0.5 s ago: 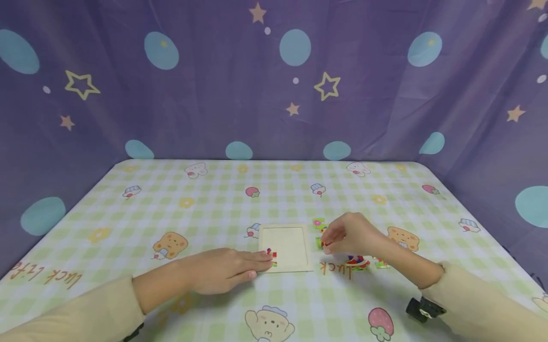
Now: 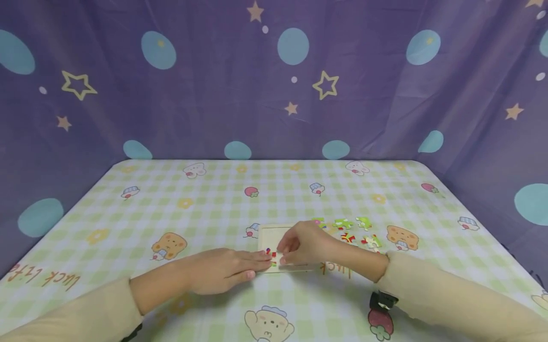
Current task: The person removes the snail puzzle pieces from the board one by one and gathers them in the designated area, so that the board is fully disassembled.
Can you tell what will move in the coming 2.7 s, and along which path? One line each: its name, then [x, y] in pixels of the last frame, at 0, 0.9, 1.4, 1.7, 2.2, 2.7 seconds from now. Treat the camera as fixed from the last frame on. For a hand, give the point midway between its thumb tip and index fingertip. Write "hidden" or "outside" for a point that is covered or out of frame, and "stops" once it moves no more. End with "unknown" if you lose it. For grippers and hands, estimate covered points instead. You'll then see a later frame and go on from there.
green and red snail puzzle piece: [271, 256] [269, 258] [269, 257] [269, 257] [271, 254] [297, 254]
left hand: [259, 268] [262, 246] [263, 246] unknown
right hand: [275, 259] [266, 256] [265, 254] [264, 251] [264, 249] [291, 248]

